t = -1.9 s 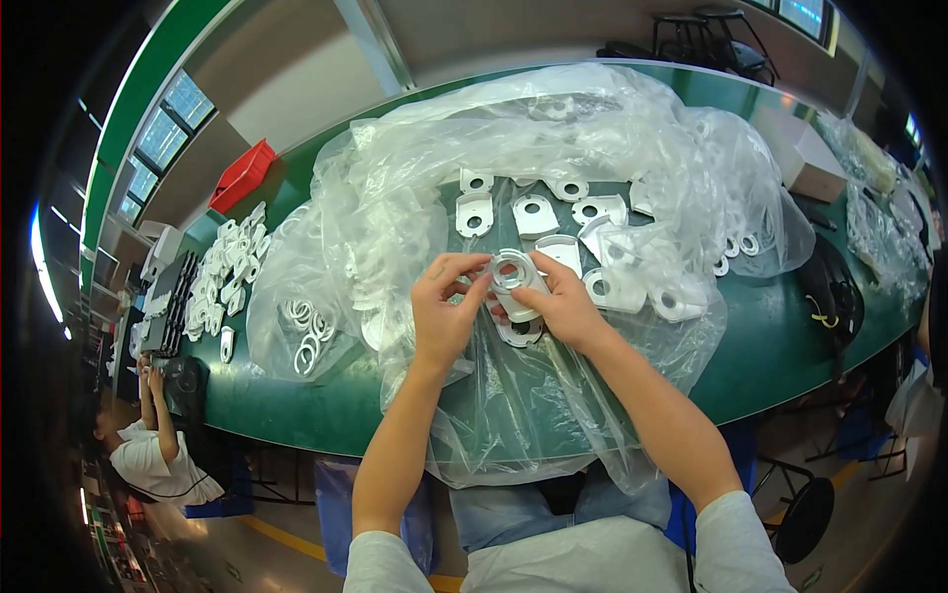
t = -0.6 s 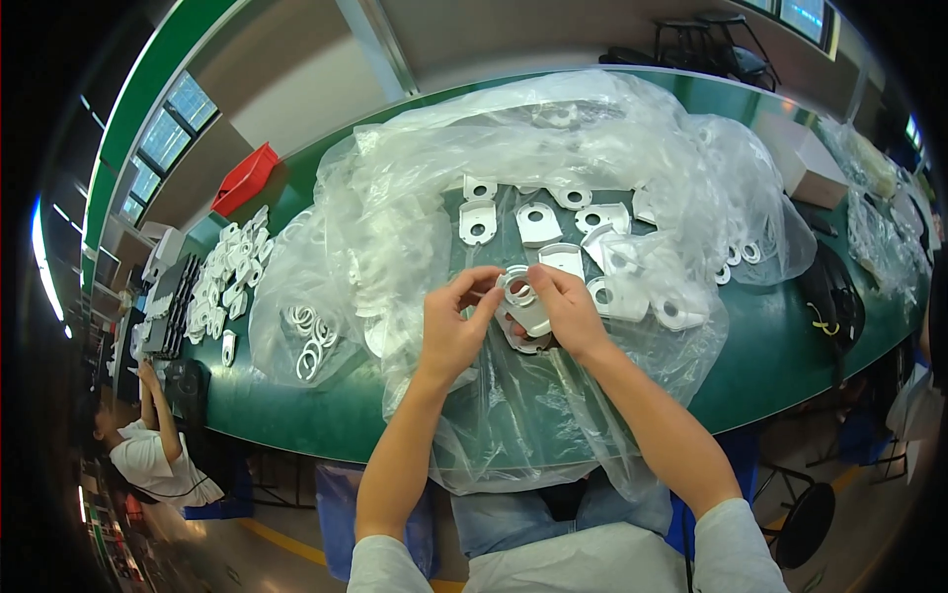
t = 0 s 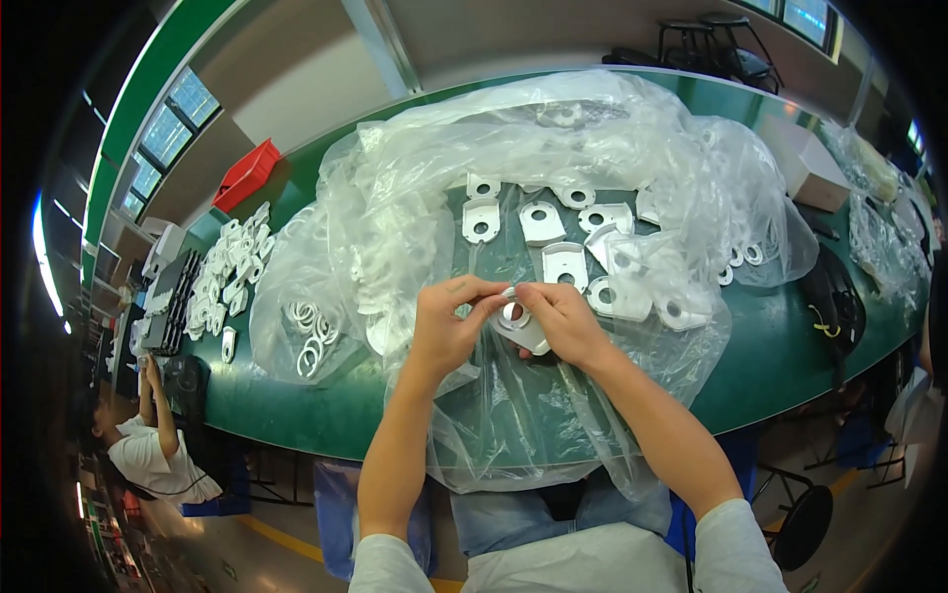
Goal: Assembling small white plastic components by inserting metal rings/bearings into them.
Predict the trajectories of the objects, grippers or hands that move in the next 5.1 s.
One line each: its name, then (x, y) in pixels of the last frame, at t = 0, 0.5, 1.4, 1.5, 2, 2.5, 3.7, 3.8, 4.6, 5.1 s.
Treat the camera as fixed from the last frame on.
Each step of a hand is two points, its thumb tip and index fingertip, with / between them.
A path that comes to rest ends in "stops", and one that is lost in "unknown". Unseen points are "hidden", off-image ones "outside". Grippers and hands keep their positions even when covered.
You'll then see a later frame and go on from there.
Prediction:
white plastic housing with round hole: (521, 323) (522, 308) (322, 391) (280, 404) (248, 369) stops
white plastic housing with round hole: (524, 334) (524, 334) (524, 334) (524, 334) (524, 334) (496, 331) (504, 306) stops
thin white ring: (511, 299) (512, 293) (308, 387) (269, 403) hidden hidden hidden hidden hidden hidden
round white bearing insert: hidden hidden hidden hidden hidden (729, 257) (502, 288) stops
left hand: (500, 300)/(504, 287) (509, 298)/(508, 274) (300, 391)/(299, 376) (268, 404)/(267, 394) (388, 313)/(396, 287) (480, 327)/(494, 301) (502, 292)/(505, 254) (501, 295)/(504, 253) (496, 289)/(509, 265) (498, 295)/(493, 269)
right hand: (518, 290)/(516, 320) (533, 271)/(509, 297) (530, 291)/(514, 290) (527, 292)/(513, 294) (716, 238)/(699, 230) (732, 267)/(734, 255) (522, 271)/(508, 260) (519, 275)/(506, 265) (512, 298)/(502, 267) (520, 286)/(505, 278)

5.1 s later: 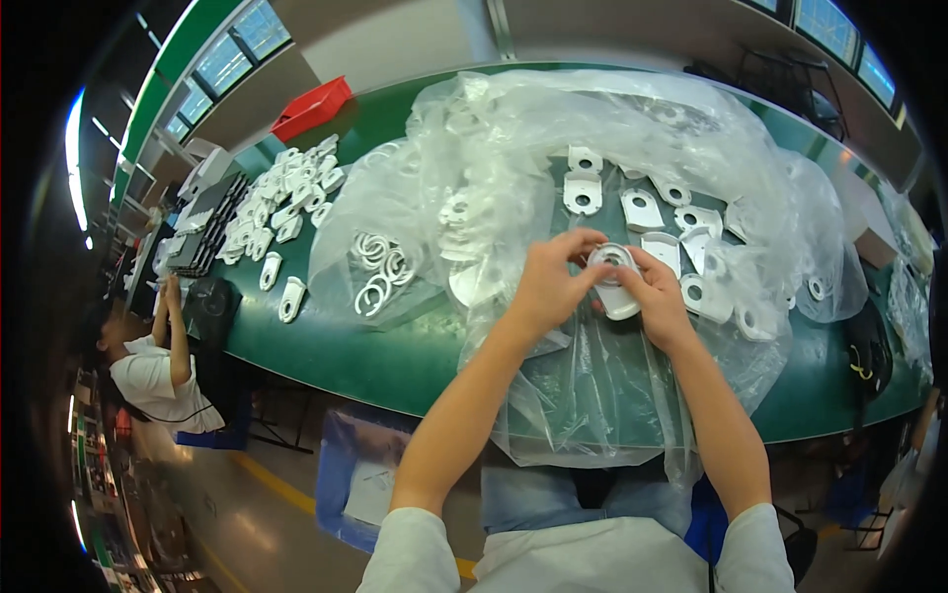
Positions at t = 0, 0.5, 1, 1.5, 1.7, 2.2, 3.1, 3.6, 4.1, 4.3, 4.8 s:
white plastic housing with round hole: (615, 283) (612, 282) (606, 282) (610, 278) (610, 278) (607, 280) (616, 276) (616, 277) (614, 279) (618, 283) (609, 303)
thin white ring: (370, 299) (363, 292) (566, 257) (613, 254) (619, 258) (618, 262) (632, 256) (632, 258) (629, 261) (634, 257) (623, 281)
round white bearing insert: (609, 262) (609, 267) (603, 265) (607, 260) (606, 262) (604, 264) (614, 258) (615, 260) (611, 263) (615, 266) (603, 287)
left hand: (603, 269)/(601, 242) (373, 307)/(365, 303) (531, 252)/(537, 236) (579, 241)/(580, 236) (587, 248)/(583, 244) (586, 253)/(583, 249) (591, 254)/(597, 240) (595, 258)/(600, 240) (591, 255)/(595, 247) (599, 258)/(604, 242) (594, 266)/(594, 265)
right hand: (623, 264)/(607, 255) (624, 254)/(605, 261) (616, 256)/(600, 257) (632, 244)/(604, 257) (634, 242)/(604, 256) (609, 271)/(598, 255) (612, 270)/(602, 255) (613, 268)/(601, 257) (613, 266)/(600, 264) (631, 252)/(606, 264) (618, 261)/(604, 298)

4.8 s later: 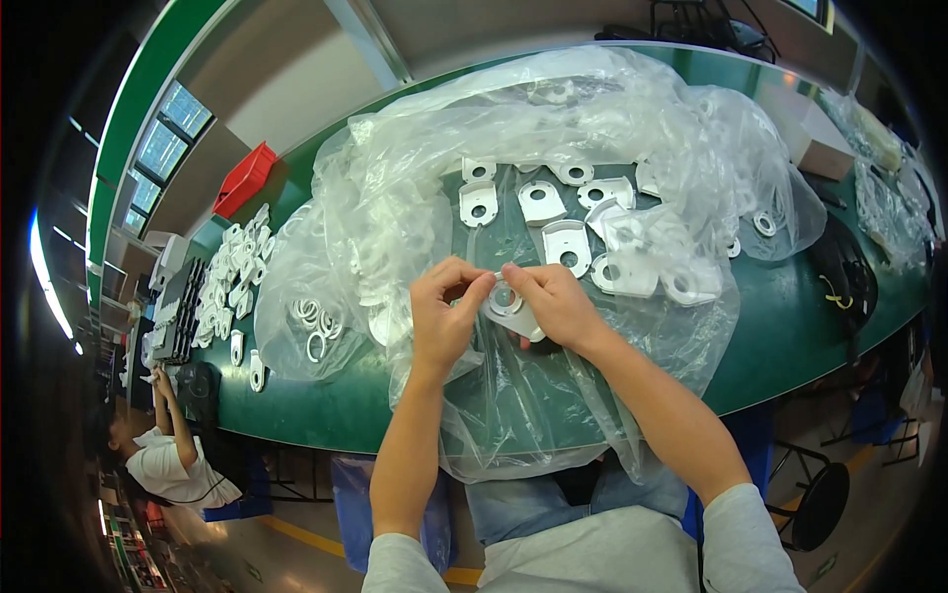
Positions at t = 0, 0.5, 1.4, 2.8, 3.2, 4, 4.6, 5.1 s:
white plastic housing with round hole: (515, 310) (510, 299) (278, 410) hidden hidden hidden hidden hidden
white plastic housing with round hole: (478, 205) (478, 205) (478, 205) (478, 205) (478, 205) (482, 228) (499, 269) (520, 317)
thin white ring: (504, 292) (497, 286) (269, 415) hidden hidden hidden hidden hidden
round white bearing insert: (504, 296) (498, 287) (269, 415) hidden hidden hidden hidden hidden
round white bearing insert: (764, 222) (764, 222) (764, 222) (764, 222) (764, 222) (780, 211) (495, 260) (506, 311)
left hand: (488, 279)/(490, 278) (482, 267)/(487, 263) (265, 410)/(268, 414) (315, 344)/(309, 334) (451, 271)/(450, 248) (487, 262)/(464, 217) (482, 256)/(506, 256) (502, 311)/(509, 311)
right hand: (509, 268)/(510, 307) (522, 254)/(496, 290) (506, 313)/(492, 308) (512, 317)/(503, 315) (515, 326)/(490, 322) (776, 224)/(781, 218) (510, 285)/(503, 273) (515, 311)/(499, 278)

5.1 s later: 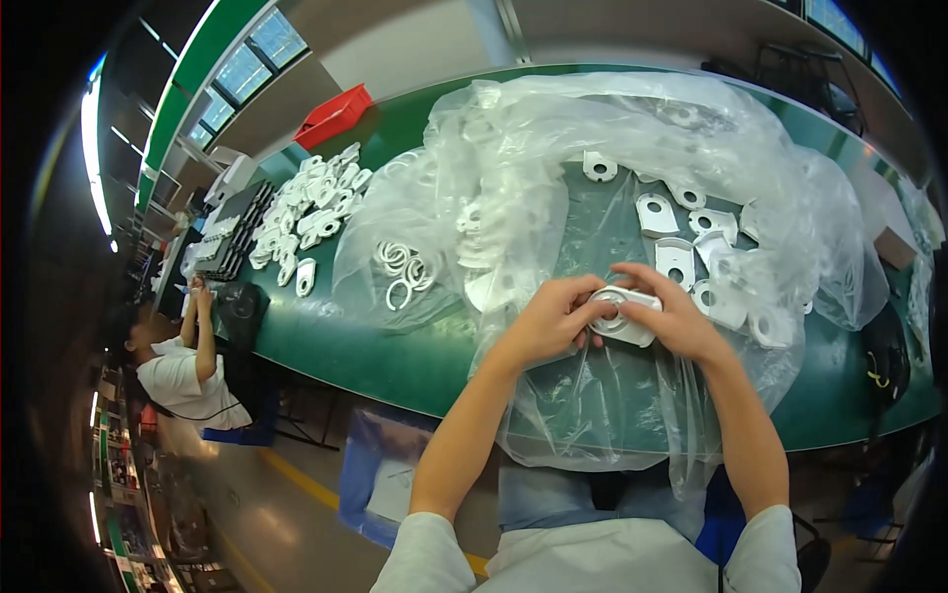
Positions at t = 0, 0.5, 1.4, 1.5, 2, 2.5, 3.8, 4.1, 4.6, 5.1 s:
white plastic housing with round hole: (624, 316) (608, 320) (610, 310) (611, 310) (611, 303) (626, 288) (626, 291) (625, 299) (624, 305) (621, 315)
thin white ring: (398, 295) (391, 288) (599, 295) (600, 295) (600, 293) (616, 275) (621, 274) (624, 279) (625, 292) (617, 299)
round white bearing insert: (607, 307) (591, 312) (595, 299) (595, 299) (597, 294) (613, 276) (617, 277) (619, 284) (616, 292) (613, 301)
left hand: (607, 306)/(612, 308) (405, 285)/(396, 282) (581, 323)/(607, 308) (580, 324)/(606, 309) (568, 292)/(584, 277) (573, 239)/(582, 235) (601, 270)/(606, 263) (605, 281)/(613, 260) (602, 293)/(615, 278) (606, 278)/(612, 274)
right hand: (621, 309)/(611, 274) (605, 315)/(592, 312) (622, 275)/(595, 297) (622, 276)/(595, 298) (612, 302)/(595, 291) (630, 288)/(613, 270) (622, 286)/(615, 282) (624, 284)/(611, 293) (620, 294)/(606, 304) (631, 273)/(613, 311)

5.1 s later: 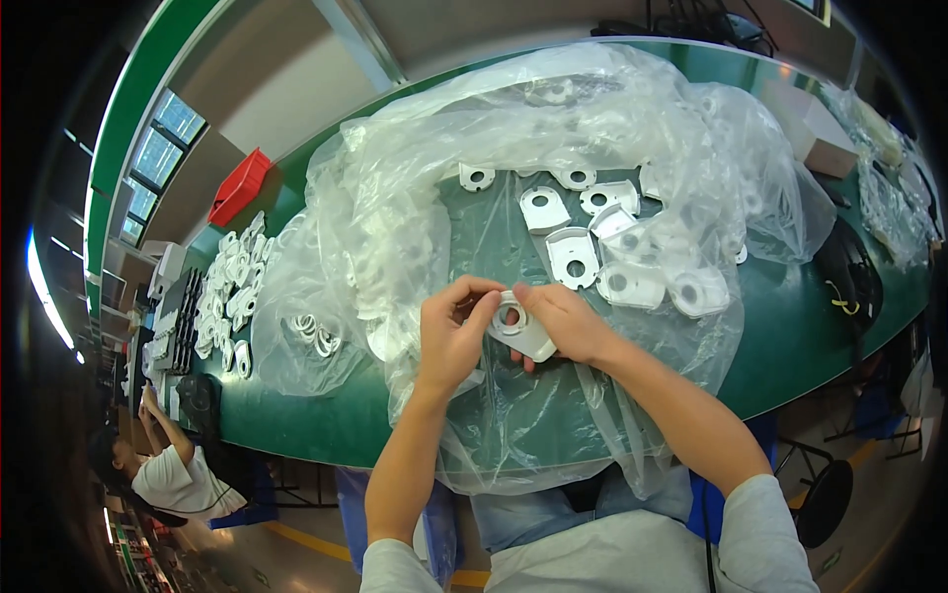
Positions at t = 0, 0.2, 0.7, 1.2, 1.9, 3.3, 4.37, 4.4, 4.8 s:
white plastic housing with round hole: (521, 329) (523, 323) (522, 321) (519, 319) (493, 312) hidden hidden hidden hidden
white plastic housing with round hole: (572, 258) (572, 258) (572, 258) (572, 258) (572, 258) (574, 261) (530, 253) (532, 255) (546, 265)
thin white ring: (511, 314) (509, 312) (510, 309) (508, 305) (475, 300) hidden hidden hidden hidden
round white bearing insert: (511, 316) (509, 312) (510, 311) (507, 307) (475, 300) hidden hidden hidden hidden
round white bearing insert: hidden hidden hidden hidden hidden hidden (760, 209) (751, 209) (546, 250)
left hand: (494, 296)/(501, 289) (489, 293)/(499, 285) (497, 304)/(503, 296) (508, 311)/(504, 284) (445, 314)/(444, 296) (570, 300)/(557, 278) (503, 246)/(516, 248) (508, 247)/(520, 247) (511, 247)/(535, 250)
right hand: (517, 284)/(512, 326) (523, 277)/(511, 313) (518, 303)/(509, 317) (517, 293)/(506, 315) (528, 302)/(508, 296) (781, 212)/(771, 202) (775, 202)/(765, 199) (767, 201)/(757, 198) (556, 235)/(549, 229)

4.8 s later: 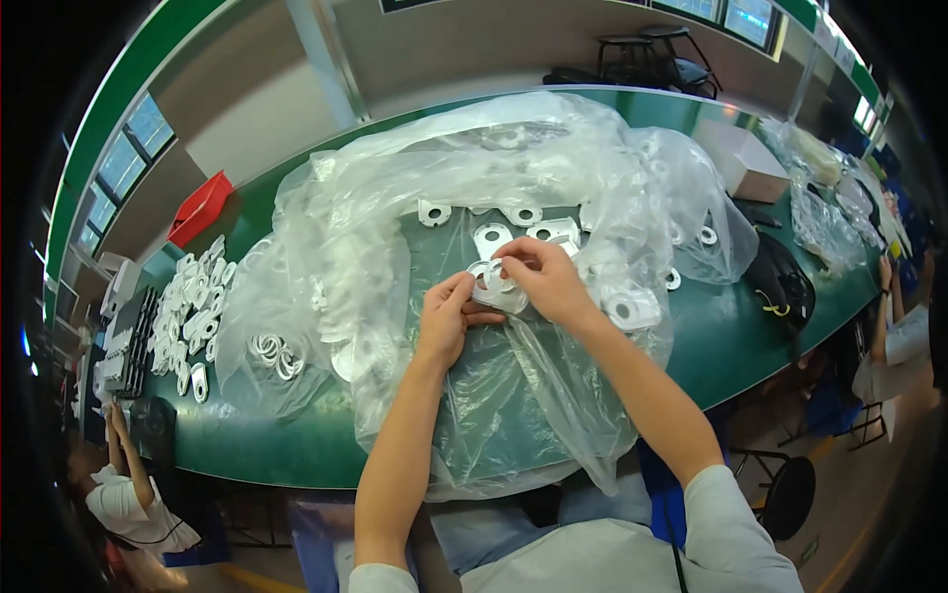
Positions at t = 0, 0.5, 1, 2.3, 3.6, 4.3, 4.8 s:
white plastic housing with round hole: (499, 289) (501, 296) (493, 318) (494, 311) (492, 307) (490, 328) (488, 314)
thin white ring: hidden hidden (284, 361) (471, 304) stops
round white bearing insert: (499, 276) (489, 284) (482, 310) (478, 301) (482, 297) (479, 317) (476, 301)
left hand: (468, 274)/(489, 277) (482, 282)/(497, 276) (300, 357)/(293, 354) (454, 291)/(459, 286) (462, 297)/(464, 290) (467, 311)/(471, 298) (478, 314)/(473, 284)
right hand: (508, 262)/(502, 257) (496, 283)/(485, 270) (488, 301)/(479, 308) (498, 274)/(473, 295) (490, 309)/(476, 295) (482, 303)/(477, 324) (489, 301)/(470, 302)

